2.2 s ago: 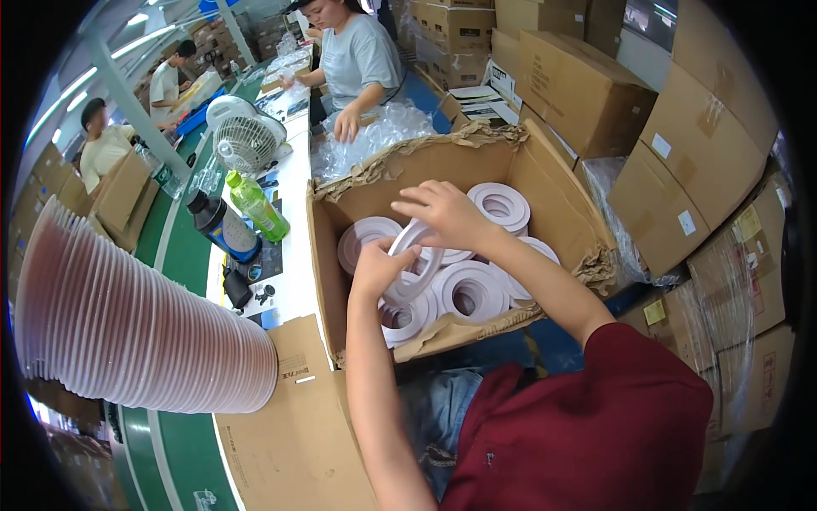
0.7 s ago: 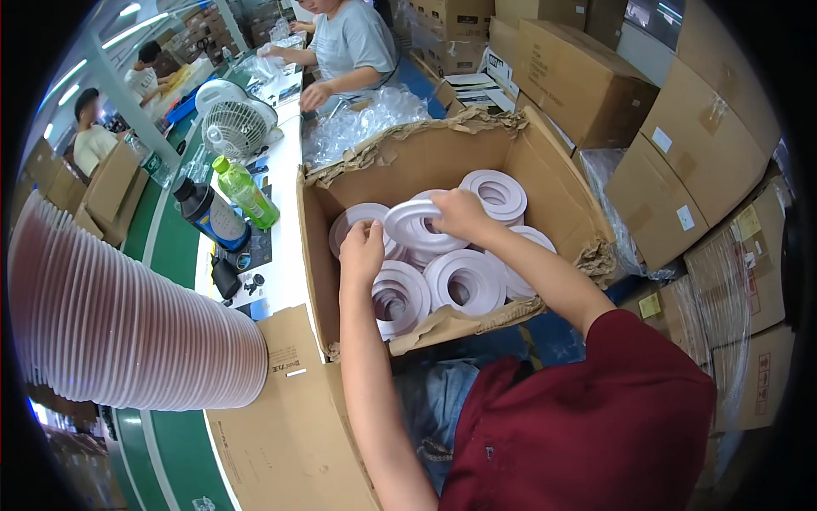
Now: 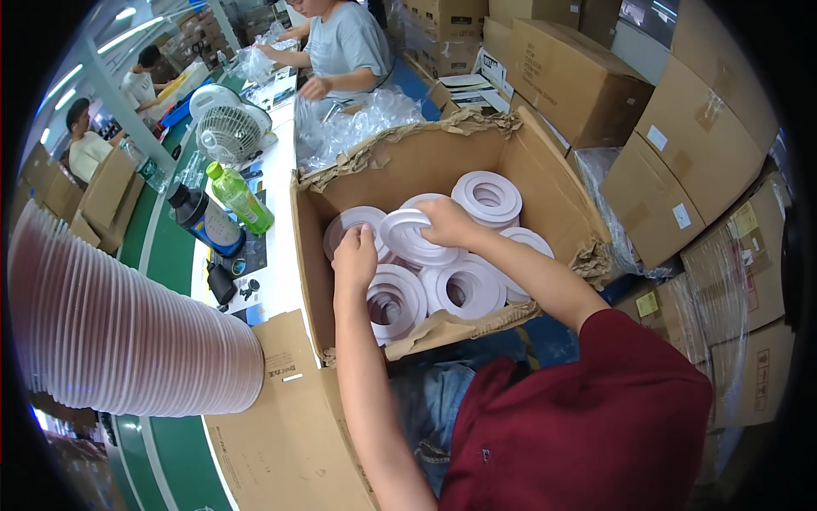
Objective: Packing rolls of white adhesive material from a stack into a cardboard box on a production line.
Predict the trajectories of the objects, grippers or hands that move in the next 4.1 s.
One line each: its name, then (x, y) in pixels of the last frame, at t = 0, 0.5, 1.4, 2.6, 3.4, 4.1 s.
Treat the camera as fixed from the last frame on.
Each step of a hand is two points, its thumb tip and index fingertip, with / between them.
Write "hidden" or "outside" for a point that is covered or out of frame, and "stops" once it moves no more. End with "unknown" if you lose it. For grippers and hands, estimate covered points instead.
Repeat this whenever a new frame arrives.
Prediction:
white flat ring: (421, 236) (425, 237) (403, 234) (429, 184) (440, 159) (429, 165)
white flat ring: (419, 240) (423, 243) (396, 238) (360, 242) (347, 221) (352, 230)
left hand: (366, 226)/(367, 230) (369, 226)/(366, 229) (418, 243)/(406, 245) (355, 217)/(365, 231) (348, 222)/(351, 223) (361, 230)/(351, 221)
right hand: (425, 225)/(419, 210) (428, 227)/(418, 213) (406, 200)/(401, 199) (430, 173)/(423, 169) (451, 172)/(435, 150) (438, 168)/(427, 162)

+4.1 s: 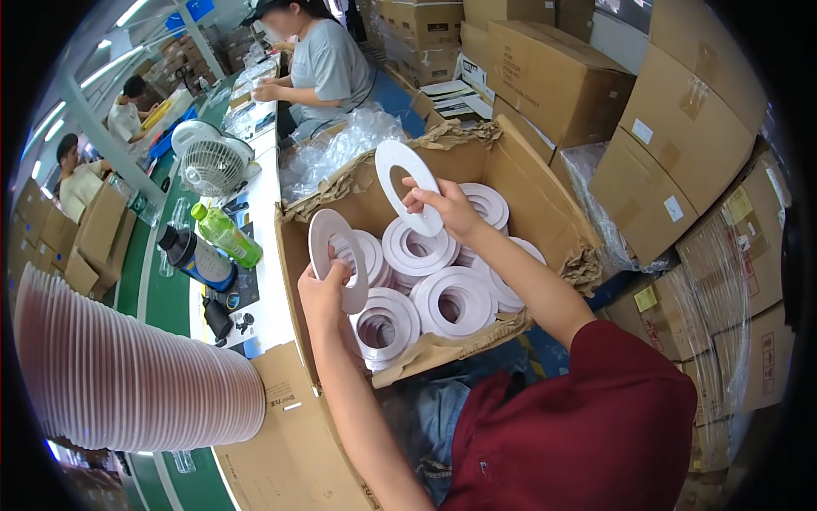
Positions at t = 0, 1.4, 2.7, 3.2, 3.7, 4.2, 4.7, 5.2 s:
white flat ring: (408, 188) (405, 155) (414, 203) (418, 237) (414, 253) (408, 202) (365, 229) (113, 101)
white flat ring: (337, 261) (350, 248) (356, 256) (369, 228) (345, 216) (327, 256) (373, 245) (147, 93)
left hand: (345, 261)/(336, 251) (356, 259)/(351, 256) (365, 261)/(364, 258) (381, 251)/(376, 242) (366, 253)/(363, 246) (308, 244)/(324, 245) (341, 238)/(355, 234) (311, 241)/(338, 224)
right hand: (417, 191)/(406, 185) (409, 193)/(410, 190) (426, 220)/(423, 213) (419, 251)/(416, 247) (412, 251)/(409, 248) (432, 196)/(424, 190) (390, 232)/(387, 183) (167, 88)/(163, 76)

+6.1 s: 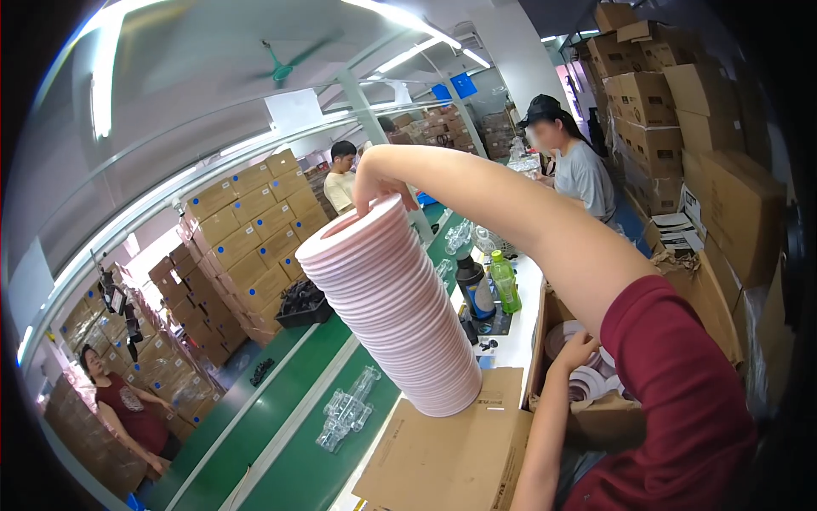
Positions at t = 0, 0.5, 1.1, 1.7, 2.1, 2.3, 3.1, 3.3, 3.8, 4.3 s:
left hand: (602, 337)/(600, 330) (599, 337)/(597, 336) (602, 348)/(599, 332) (571, 323)/(570, 323) (342, 299)/(350, 296) (261, 290)/(268, 284) (268, 286)/(290, 262) (258, 269)/(286, 255) (275, 296)/(267, 291) (614, 291)/(605, 289)
right hand: (367, 211)/(378, 207) (395, 167)/(385, 164) (403, 174)/(393, 184) (584, 302)/(583, 287) (478, 220)/(457, 228) (398, 206)/(382, 224) (404, 207)/(385, 225) (388, 193)/(373, 211) (448, 203)/(433, 201) (650, 271)/(634, 269)

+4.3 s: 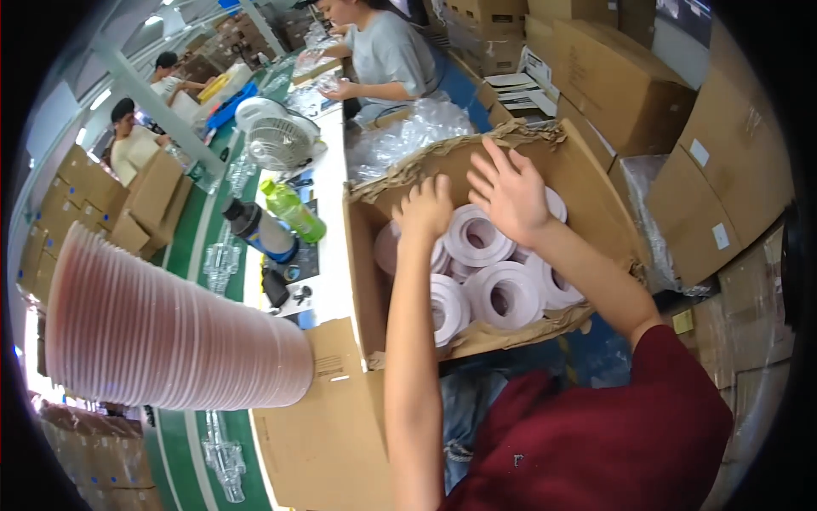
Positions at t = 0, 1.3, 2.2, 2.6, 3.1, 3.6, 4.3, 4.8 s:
white flat ring: hidden (444, 298) (466, 218) (478, 186) (479, 175) (474, 199) (470, 199) (460, 208)
white flat ring: hidden (442, 303) (427, 243) (419, 232) (409, 206) (394, 208) (382, 202) (377, 221)
left hand: (448, 182)/(435, 178) (410, 247)/(409, 246) (428, 215)/(431, 219) (413, 215)/(408, 215) (392, 206)/(399, 204) (389, 206)/(396, 205) (375, 218)/(379, 200) (369, 214)/(374, 203)
right hand: (499, 156)/(473, 152) (451, 285)/(452, 273) (469, 191)/(469, 194) (481, 176)/(480, 172) (471, 192)/(473, 182) (472, 198)/(467, 192) (469, 203)/(462, 198) (463, 207)/(457, 205)

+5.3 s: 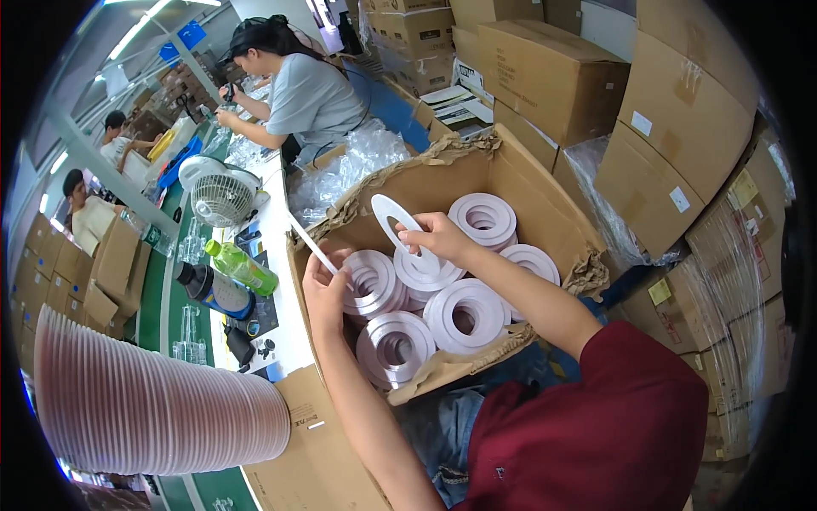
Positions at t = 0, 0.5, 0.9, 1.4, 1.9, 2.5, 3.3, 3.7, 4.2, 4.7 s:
white flat ring: (405, 235) (407, 231) (412, 160) (393, 219) (413, 194) (416, 237) (418, 270) (414, 261) (388, 265) (266, 305)
white flat ring: (317, 248) (335, 259) (348, 267) (366, 268) (368, 268) (333, 235) (356, 227) (371, 246) (385, 241) (284, 256)
left hand: (344, 258)/(335, 246) (326, 266)/(330, 253) (348, 263)/(352, 270) (381, 264)/(375, 276) (383, 268)/(376, 281) (364, 255)/(352, 257) (391, 256)/(376, 257) (387, 259)/(372, 266) (338, 243)/(365, 243) (328, 256)/(326, 253)
right hand: (402, 236)/(398, 234) (400, 234)/(405, 240) (411, 186)/(418, 187) (424, 234)/(424, 228) (425, 235)/(424, 230) (435, 245)/(432, 238) (416, 258)/(418, 257) (423, 244)/(425, 242) (411, 220)/(408, 196) (307, 242)/(282, 211)

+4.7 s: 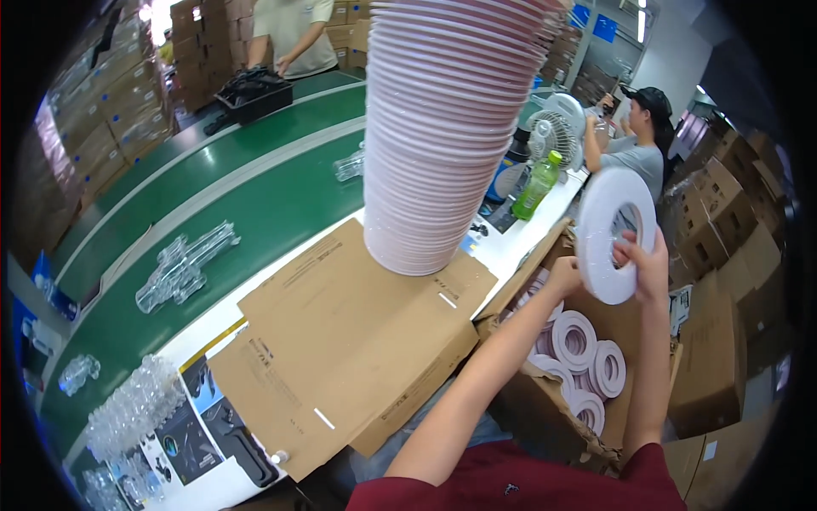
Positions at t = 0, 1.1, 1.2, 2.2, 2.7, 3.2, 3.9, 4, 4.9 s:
white flat ring: (613, 236) (313, 322) (313, 322) hidden hidden hidden hidden hidden hidden
white flat ring: (618, 235) (360, 294) stops
white flat ring: hidden hidden (615, 409) (585, 422) (597, 425) (630, 320) (632, 326) (630, 328) (649, 326)
white flat ring: hidden hidden hidden hidden (591, 427) (612, 323) (580, 299) (577, 299) (583, 291)
left hand: (593, 263)/(586, 259) (569, 294)/(572, 282) (570, 308)/(570, 297) (555, 315)/(552, 313) (558, 318)/(554, 315) (602, 344)/(611, 325) (574, 268)/(579, 287) (572, 266)/(577, 285) (589, 266)/(584, 281)
right hand: (625, 249)/(633, 222) (567, 265)/(569, 255) (614, 301)/(618, 294) (567, 409)/(575, 428) (598, 399)/(590, 420) (636, 334)/(623, 323) (628, 329)/(613, 327) (626, 327)/(611, 326) (621, 327)/(622, 319)

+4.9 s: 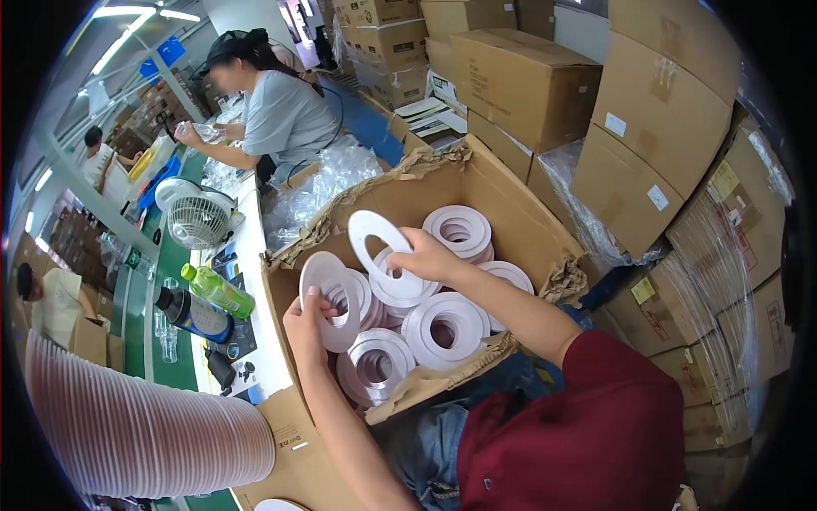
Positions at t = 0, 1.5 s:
white flat ring: (386, 254) (362, 254)
left hand: (302, 291)/(319, 295) (344, 300)/(340, 299)
right hand: (388, 259)/(382, 246) (386, 271)/(395, 264)

